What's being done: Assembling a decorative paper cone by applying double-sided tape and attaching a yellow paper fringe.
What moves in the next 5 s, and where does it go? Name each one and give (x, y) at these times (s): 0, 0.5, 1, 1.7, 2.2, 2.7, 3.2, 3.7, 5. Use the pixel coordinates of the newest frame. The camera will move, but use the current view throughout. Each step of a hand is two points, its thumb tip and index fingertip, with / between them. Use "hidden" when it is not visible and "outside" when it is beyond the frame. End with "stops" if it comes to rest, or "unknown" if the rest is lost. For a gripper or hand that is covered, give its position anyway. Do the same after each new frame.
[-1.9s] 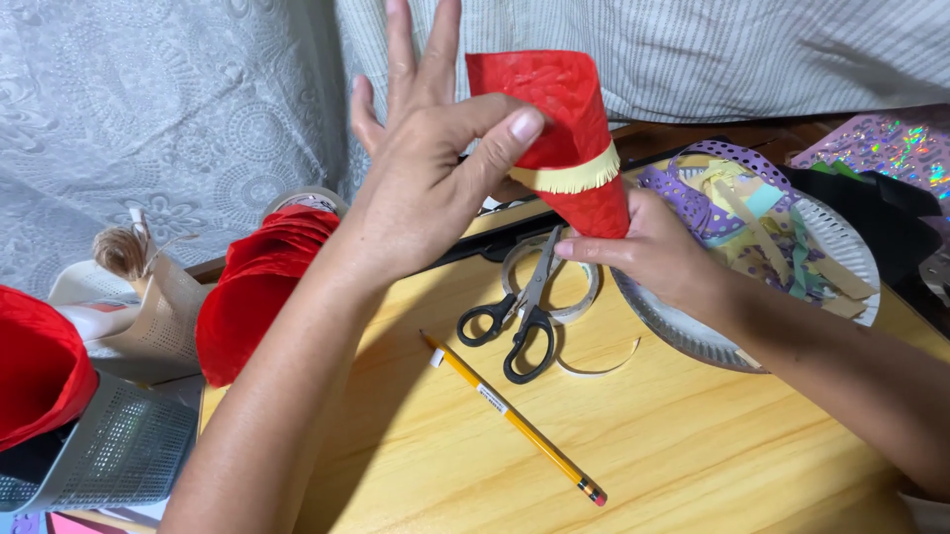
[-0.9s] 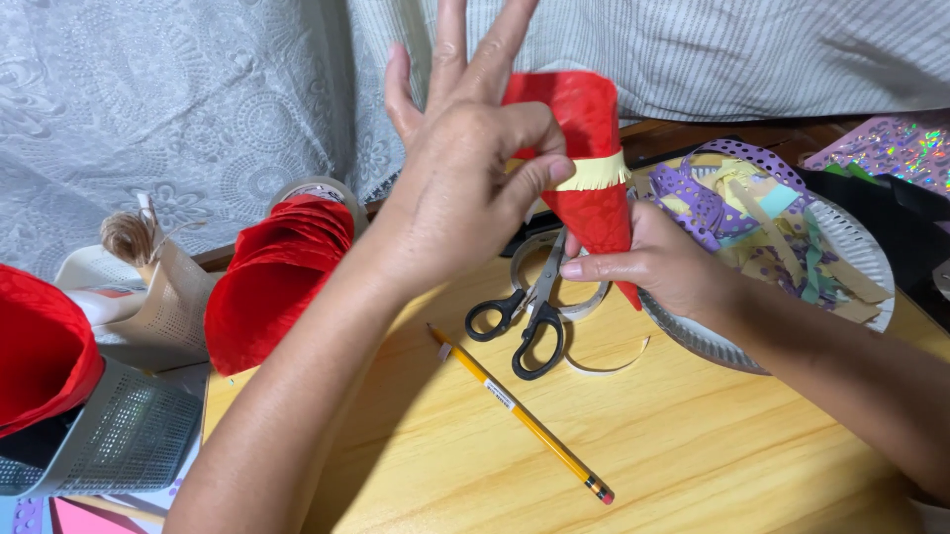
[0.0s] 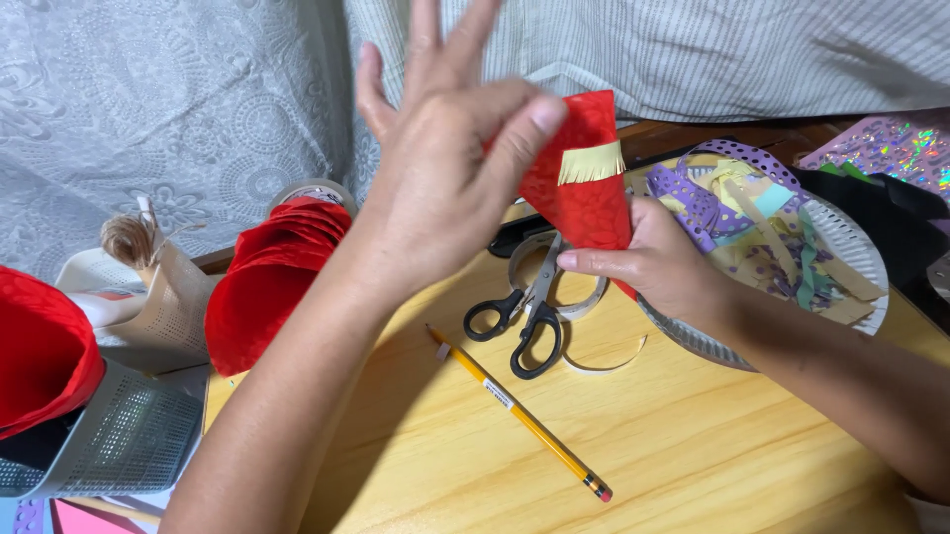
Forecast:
red paper cone with yellow fringe: (585, 185) (653, 112) (731, 82) (779, 77) (761, 85) (705, 104) (652, 118) (558, 216) (572, 383)
strip of white double-sided tape: hidden (529, 185) (552, 178) (599, 117) (589, 130) (567, 138) hidden hidden (483, 153)
left hand: (554, 106)/(556, 143) (440, 17)/(451, 44) (510, 121)/(518, 108) (545, 142)/(540, 147) (551, 159)/(549, 158) (523, 166)/(521, 180) (438, 42)/outside (526, 152)/outside (496, 312)/(478, 210)
right hand: (559, 263)/(596, 249) (608, 230)/(600, 216) (675, 207)/(663, 193) (697, 174)/(696, 154) (677, 191)/(674, 175) (625, 220)/(624, 195) (617, 237)/(607, 236) (608, 275)/(553, 218) (590, 328)/(574, 325)

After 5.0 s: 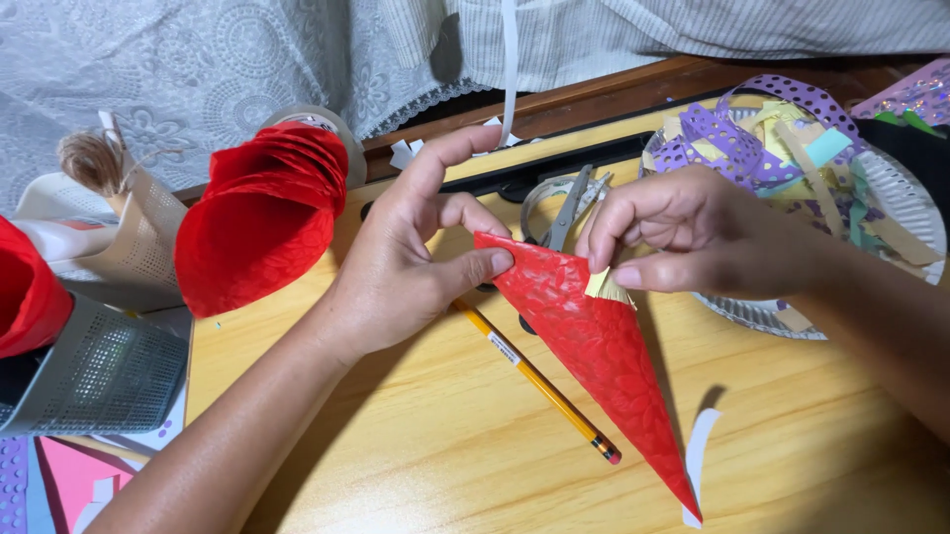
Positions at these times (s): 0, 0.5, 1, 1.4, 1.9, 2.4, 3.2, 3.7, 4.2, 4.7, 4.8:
red paper cone with yellow fringe: (594, 338) (628, 335) (644, 342) (645, 332) stops
strip of white double-sided tape: (511, 67) (558, 151) (560, 300) (556, 286) (556, 289) (557, 286) (560, 288) (562, 285) (561, 281) (559, 271) (558, 273)
left hand: (514, 258)/(499, 138) (509, 246)/(495, 200) (508, 303)/(484, 300) (510, 297)/(479, 295) (514, 298)/(487, 295) (511, 300)/(484, 296) (517, 298)/(492, 299) (520, 289)/(491, 290) (518, 289)/(495, 287) (518, 279)/(489, 281) (520, 277)/(491, 280)
right hand: (617, 281)/(599, 277) (599, 284)/(596, 245) (607, 310)/(592, 255) (611, 305)/(601, 240) (611, 299)/(601, 235) (612, 300)/(604, 231) (614, 296)/(602, 230) (618, 289)/(599, 220) (614, 283)/(588, 213) (609, 277)/(587, 193) (607, 279)/(587, 193)

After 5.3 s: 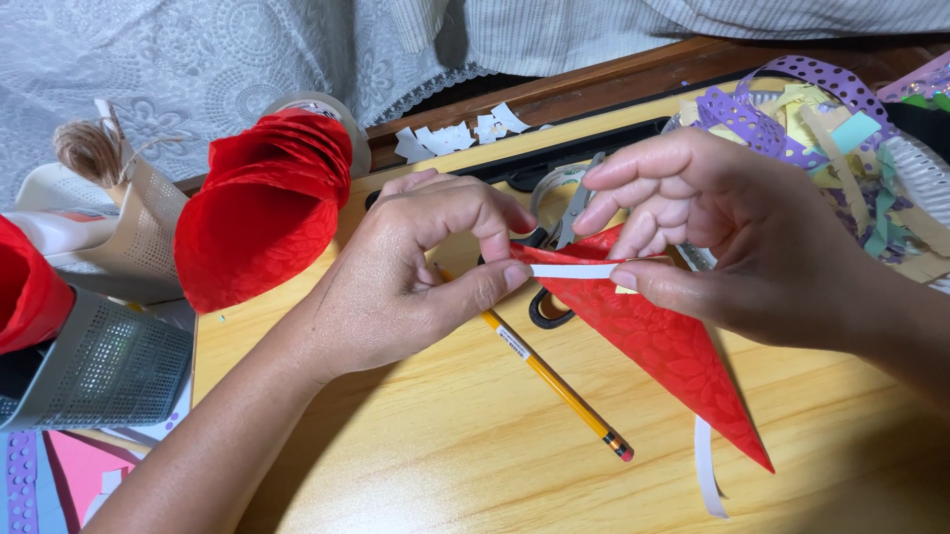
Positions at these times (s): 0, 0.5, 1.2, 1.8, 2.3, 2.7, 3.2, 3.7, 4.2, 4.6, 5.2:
red paper cone with yellow fringe: (662, 338) (657, 333) (661, 344) (655, 341) (649, 345) (659, 348) (660, 348) (658, 351) (651, 362) (652, 367) (662, 356)
strip of white double-sided tape: (572, 271) (572, 269) (568, 277) (564, 275) (558, 274) (557, 273) (552, 270) (553, 273) (560, 276) (557, 275) (561, 268)
left hand: (531, 274)/(500, 274) (538, 268)/(499, 278) (535, 289)/(505, 291) (543, 275)/(501, 285) (539, 268)/(498, 283) (539, 268)/(503, 283) (532, 269)/(508, 279) (531, 273)/(510, 278) (532, 271)/(508, 277) (531, 272)/(508, 273) (407, 223)/(443, 207)
right hand: (621, 275)/(598, 186) (622, 269)/(599, 179) (605, 288)/(598, 228) (604, 280)/(613, 253) (611, 274)/(586, 294) (611, 280)/(582, 288) (616, 278)/(570, 283) (615, 282)/(562, 284) (618, 293)/(580, 303) (617, 292)/(561, 291) (641, 283)/(581, 283)

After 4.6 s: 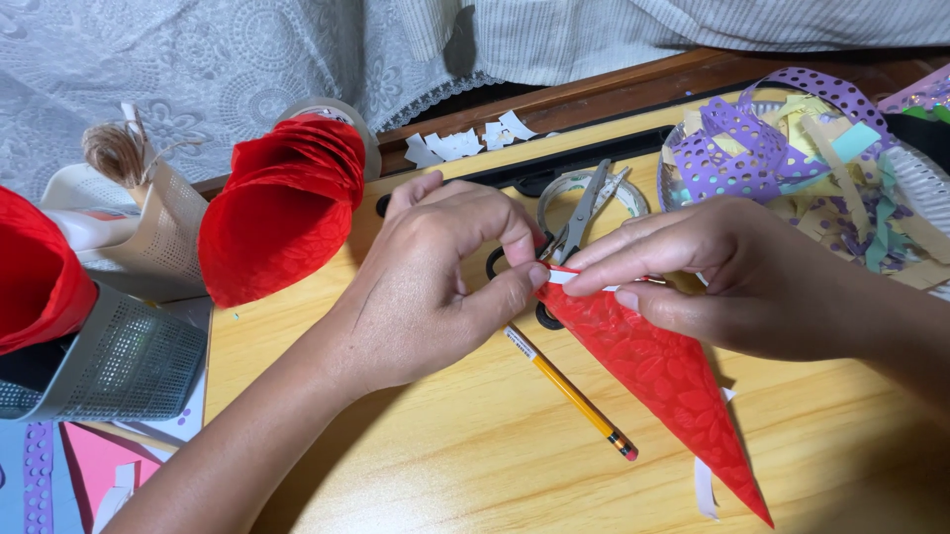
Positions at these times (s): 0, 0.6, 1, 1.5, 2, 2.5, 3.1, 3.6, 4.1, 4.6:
red paper cone with yellow fringe: (656, 368) (666, 357) (663, 356) (666, 355) (667, 335) (698, 323) (680, 347) (658, 351) (673, 353) (673, 342)
strip of white double-sided tape: (564, 277) (568, 270) (568, 270) (569, 270) (580, 251) (607, 231) (604, 263) (629, 274) (630, 280) (589, 268)
left hand: (539, 274)/(517, 275) (422, 224)/(457, 210) (519, 243)/(532, 181) (508, 244)/(519, 177) (499, 241)/(518, 170) (518, 226)/(514, 168) (571, 256)/(568, 272) (554, 250)/(553, 273) (562, 268)/(557, 289) (549, 260)/(547, 281)
right hand: (622, 295)/(567, 293) (646, 286)/(587, 285) (650, 290)/(590, 288) (659, 289)/(584, 279) (644, 283)/(602, 265) (667, 251)/(616, 236) (624, 286)/(575, 196) (566, 275)/(580, 289) (585, 289)/(598, 305) (621, 281)/(626, 292)

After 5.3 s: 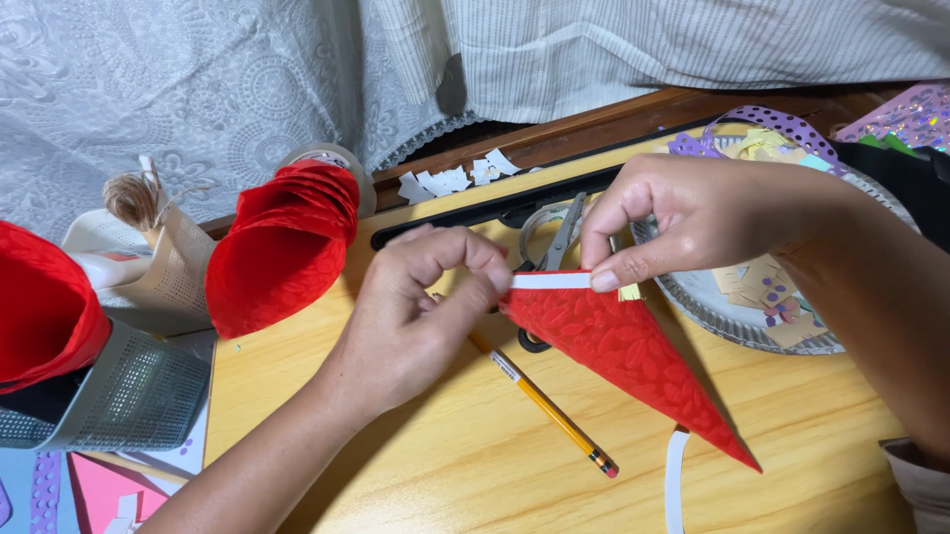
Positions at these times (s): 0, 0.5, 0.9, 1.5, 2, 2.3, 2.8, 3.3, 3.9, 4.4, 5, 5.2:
red paper cone with yellow fringe: (620, 344) (607, 374) (608, 355) (606, 346) (613, 361) (619, 365) (606, 350) (602, 344) (605, 334) (599, 321) (588, 349) (592, 348)
strip of white double-sided tape: (552, 280) (555, 312) (542, 286) (540, 278) (560, 289) (542, 291) (541, 281) (543, 277) (534, 269) (544, 236) (520, 236) (532, 235)
left hand: (500, 271)/(504, 296) (549, 311)/(522, 326) (513, 287)/(508, 297) (458, 218)/(493, 270) (519, 283)/(515, 296) (524, 291)/(522, 298) (507, 283)/(506, 289) (502, 280)/(500, 286) (482, 258)/(476, 271) (482, 253)/(487, 245) (535, 282)/(527, 288) (540, 285)/(531, 284)
right hand: (596, 287)/(605, 300) (565, 319)/(580, 330) (577, 293)/(583, 306) (584, 287)/(588, 301) (567, 265)/(577, 305) (557, 305)/(577, 313) (573, 292)/(608, 303) (577, 272)/(597, 291) (584, 227)/(569, 280) (606, 279)/(594, 261) (577, 289)/(573, 289) (571, 287)/(572, 295)

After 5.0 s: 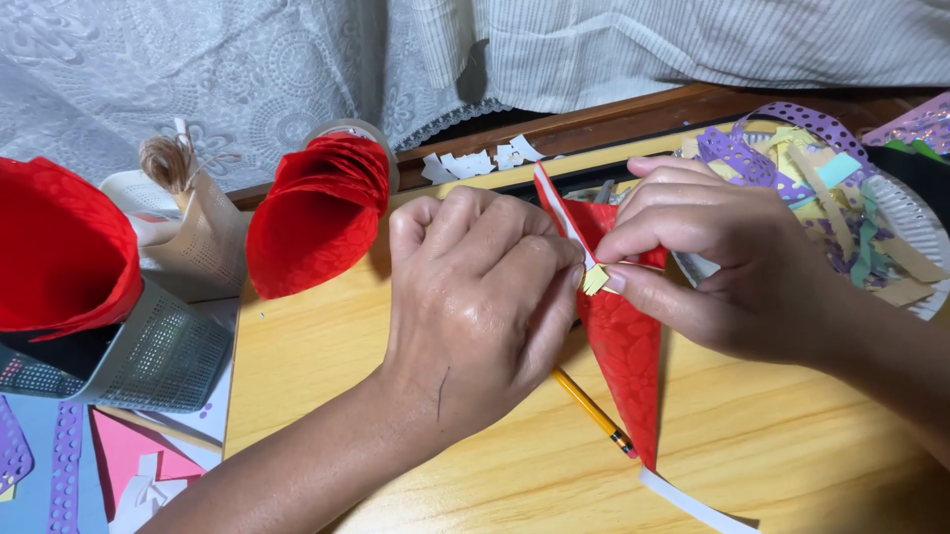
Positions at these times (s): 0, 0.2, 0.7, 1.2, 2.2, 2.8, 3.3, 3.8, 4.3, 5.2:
red paper cone with yellow fringe: (623, 326) (627, 326) (638, 334) (639, 337) (641, 338) (643, 342) (642, 345) (642, 347) (640, 344) (653, 319)
strip of white double-sided tape: (561, 212) (573, 213) (583, 225) (583, 227) (567, 229) (574, 235) (580, 235) (560, 237) (576, 237) (573, 257)
left hand: (580, 255)/(569, 262) (583, 259)/(572, 260) (592, 269)/(579, 271) (586, 270)/(579, 275) (586, 275)/(575, 285) (582, 279)/(575, 288) (581, 286)/(578, 286) (571, 281)/(554, 302) (574, 290)/(572, 297) (484, 231)/(482, 249)
right hand: (610, 270)/(607, 269) (605, 268)/(606, 276) (612, 281)/(607, 294) (606, 282)/(599, 285) (604, 285)/(603, 292) (608, 292)/(602, 299) (600, 291)/(598, 299) (600, 298)/(597, 303) (601, 295)/(596, 299) (637, 282)/(629, 282)

